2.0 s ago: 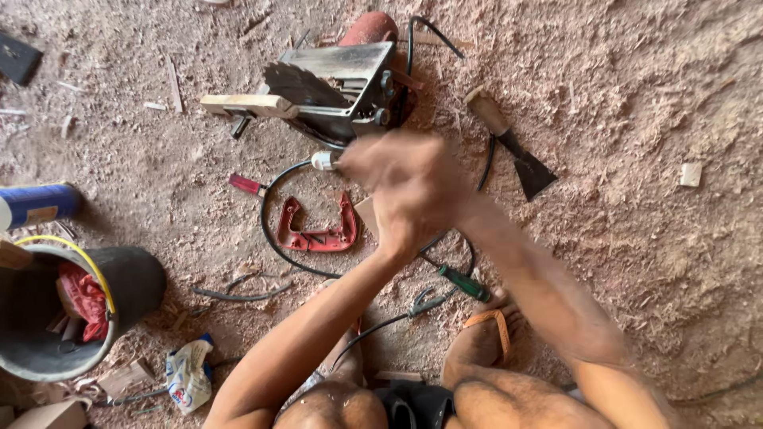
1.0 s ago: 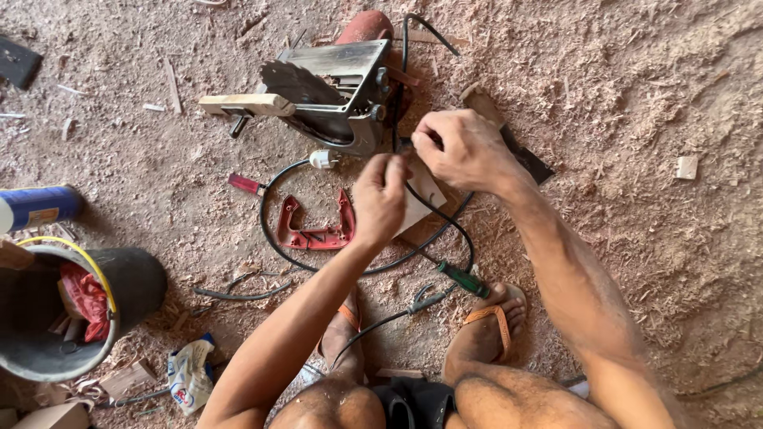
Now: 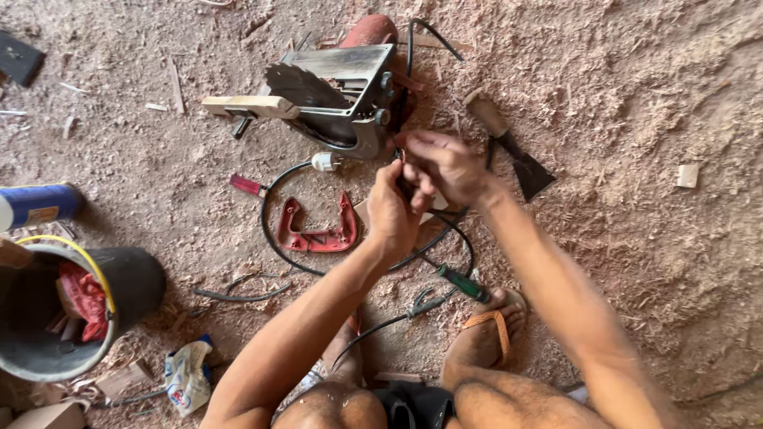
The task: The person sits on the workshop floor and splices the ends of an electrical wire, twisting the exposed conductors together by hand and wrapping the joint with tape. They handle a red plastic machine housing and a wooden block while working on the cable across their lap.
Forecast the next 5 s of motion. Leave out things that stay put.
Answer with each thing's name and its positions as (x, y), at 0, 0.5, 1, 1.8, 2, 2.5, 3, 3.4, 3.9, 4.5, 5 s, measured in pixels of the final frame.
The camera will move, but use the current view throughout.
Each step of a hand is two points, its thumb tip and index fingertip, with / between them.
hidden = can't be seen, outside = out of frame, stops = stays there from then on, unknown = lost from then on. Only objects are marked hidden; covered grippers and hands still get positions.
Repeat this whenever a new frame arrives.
short black cable piece: (403, 176) (411, 168) (418, 161) (402, 183) (396, 168) (401, 167) (407, 166) (398, 185) (391, 181) (382, 177) (382, 177)
left hand: (393, 162)/(408, 174) (406, 164)/(413, 170) (417, 165)/(428, 162) (388, 167)/(408, 179) (386, 160)/(397, 176) (400, 157)/(394, 166) (398, 169)/(421, 175) (386, 166)/(411, 179) (400, 165)/(402, 169) (388, 182)/(385, 172) (387, 179)/(387, 172)
right hand: (415, 140)/(400, 143) (423, 144)/(427, 153) (346, 222)/(349, 214) (409, 157)/(404, 162) (422, 155)/(424, 164) (378, 194)/(381, 178) (434, 80)/(434, 98) (405, 156)/(399, 161) (390, 140)/(400, 153) (380, 135)/(392, 151) (408, 121)/(408, 134)

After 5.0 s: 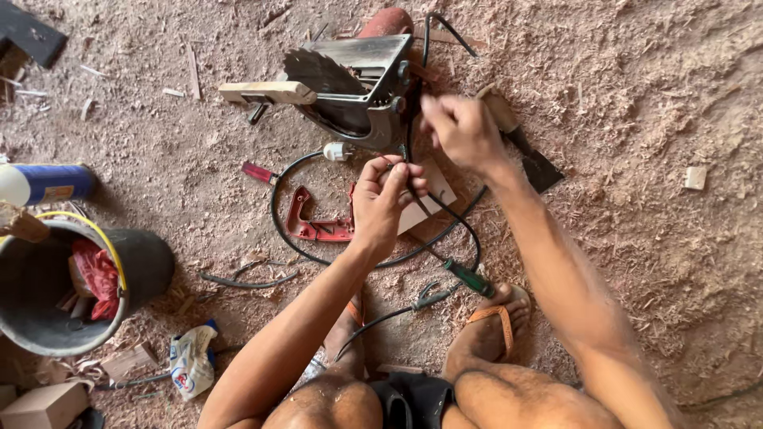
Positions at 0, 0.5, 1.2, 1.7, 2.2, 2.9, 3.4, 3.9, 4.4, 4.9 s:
black electrical tape strip: (407, 149) (409, 152) (408, 155) (407, 157) (414, 158) (405, 160) (399, 161) (395, 162) (397, 156) (398, 152)
short black cable piece: (395, 164) (391, 163) (393, 167) (394, 171) (400, 170) (399, 178) (395, 181) (362, 182) (381, 184) (401, 185)
left hand: (400, 167)/(400, 160) (395, 157)/(396, 154) (413, 186)/(402, 176) (404, 171)/(403, 164) (409, 169)/(403, 164) (416, 179)/(409, 174) (386, 167)/(391, 165) (407, 176)/(407, 172) (425, 194)/(423, 184) (389, 169)/(397, 169)
right hand: (423, 111)/(421, 124) (421, 151)/(413, 153) (370, 172)/(373, 167) (418, 150)/(403, 152) (427, 152)/(433, 169) (307, 222)/(311, 210) (406, 163)/(395, 165) (389, 150)/(405, 166) (315, 109)/(333, 133) (411, 163)/(387, 142)

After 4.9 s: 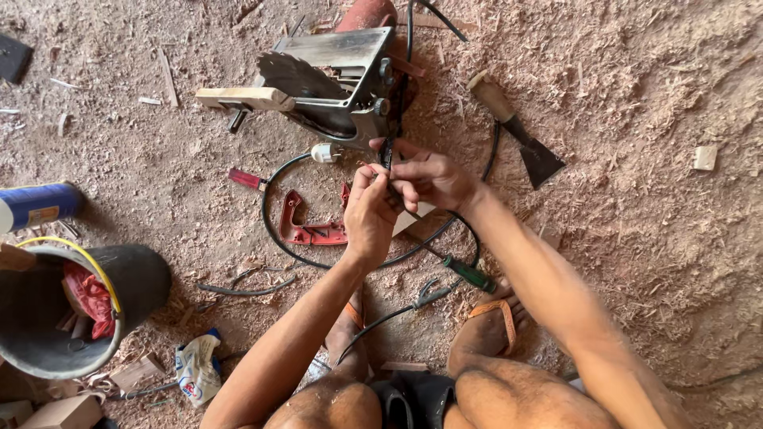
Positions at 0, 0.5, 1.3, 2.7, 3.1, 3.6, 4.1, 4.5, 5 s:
black electrical tape strip: (386, 155) (389, 171) hidden (393, 157) (385, 170) (386, 172) (388, 174) (390, 176) hidden
short black cable piece: (391, 191) (380, 184) (332, 195) (383, 177) (370, 170) (332, 190) (387, 189) (376, 178) hidden
left hand: (377, 175)/(386, 175) (366, 171)/(374, 172) (395, 203)/(396, 184) (391, 186)/(388, 178) (374, 173)/(367, 173) (390, 191)/(397, 188) (388, 190)/(383, 182) (381, 181)/(378, 174) (421, 207)/(416, 186)
right hand: (401, 166)/(374, 145) (406, 162)/(396, 173) (313, 167)/(323, 161) (404, 157)/(398, 159) (394, 178)/(398, 180) (371, 122)/(389, 144) (407, 101)/(409, 125) (395, 177)/(398, 183) (378, 181)/(394, 179)

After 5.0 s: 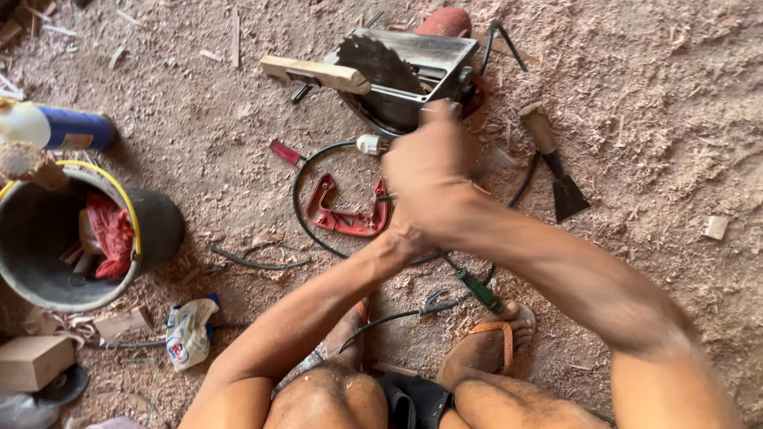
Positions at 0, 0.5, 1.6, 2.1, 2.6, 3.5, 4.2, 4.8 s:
short black cable piece: hidden hidden (423, 182) (431, 167) (446, 174) (440, 169) (391, 177) (407, 171)
left hand: (462, 213)/(464, 192) (454, 188)/(449, 178) (463, 197)/(462, 179) (421, 176)/(423, 173) (434, 177)/(436, 173) (440, 179)/(435, 173) (445, 195)/(451, 190) (448, 186)/(441, 174)
right hand: (430, 180)/(446, 181) (362, 220)/(365, 223) (363, 211)/(366, 201) (468, 160)/(462, 155) (532, 166)/(533, 191) (500, 139)/(492, 147) (440, 174)/(454, 175) (435, 192)/(439, 192)

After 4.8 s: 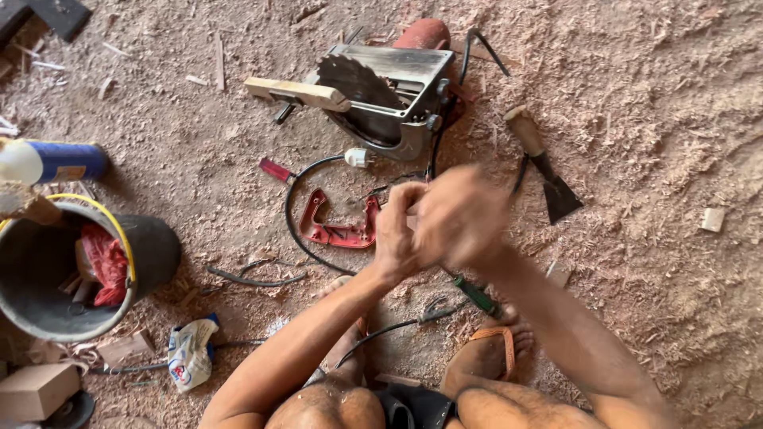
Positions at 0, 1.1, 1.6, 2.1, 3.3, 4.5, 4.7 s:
black electrical tape strip: hidden hidden hidden (439, 170) (582, 152) (703, 86) (703, 86)
short black cable piece: (391, 185) (411, 170) (425, 186) (418, 187) (426, 216) (509, 209) (544, 195)
left hand: (432, 198)/(425, 187) (443, 194)/(441, 183) (444, 203)/(440, 188) (431, 190)/(425, 181) (428, 229)/(436, 209) (441, 185)/(427, 163) (437, 170)/(429, 158)
right hand: (415, 208)/(420, 207) (357, 197)/(360, 187) (470, 148)/(463, 156) (459, 175)/(463, 178) (625, 150)/(624, 152) (551, 201)/(541, 212) (587, 185)/(582, 198)

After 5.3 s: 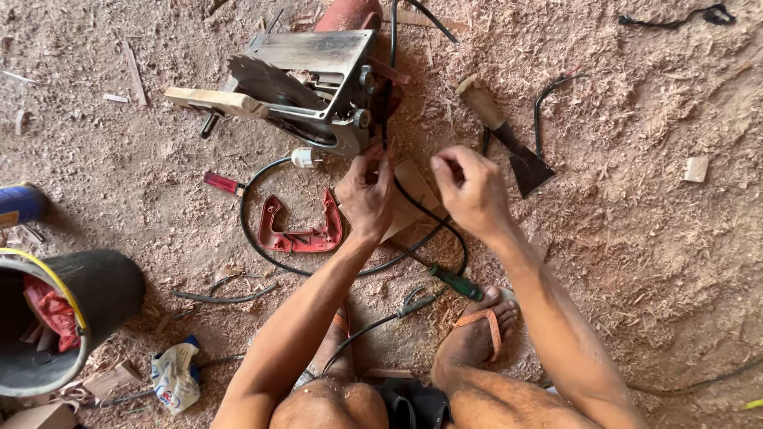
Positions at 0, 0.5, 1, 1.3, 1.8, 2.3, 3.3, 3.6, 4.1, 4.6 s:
thin lead wires of the saw: (384, 145) (381, 158) (398, 140) (403, 145) (402, 144) (402, 143) (404, 135) (405, 137) (405, 145) (401, 151)
left hand: (385, 155)/(380, 152) (379, 169)/(373, 161) (382, 134)/(395, 142) (385, 133)/(397, 130) (386, 130)/(401, 127) (389, 133)/(395, 132) (391, 130)/(400, 135) (393, 132)/(401, 135) (388, 133)/(405, 132) (389, 142)/(403, 141)
right hand: (434, 163)/(437, 163) (381, 151)/(393, 143) (409, 153)/(406, 152) (419, 154)/(416, 166) (401, 161)/(418, 144) (407, 150)/(412, 149) (419, 138)/(415, 141) (422, 139)/(406, 132) (462, 149)/(459, 153) (400, 161)/(399, 157)

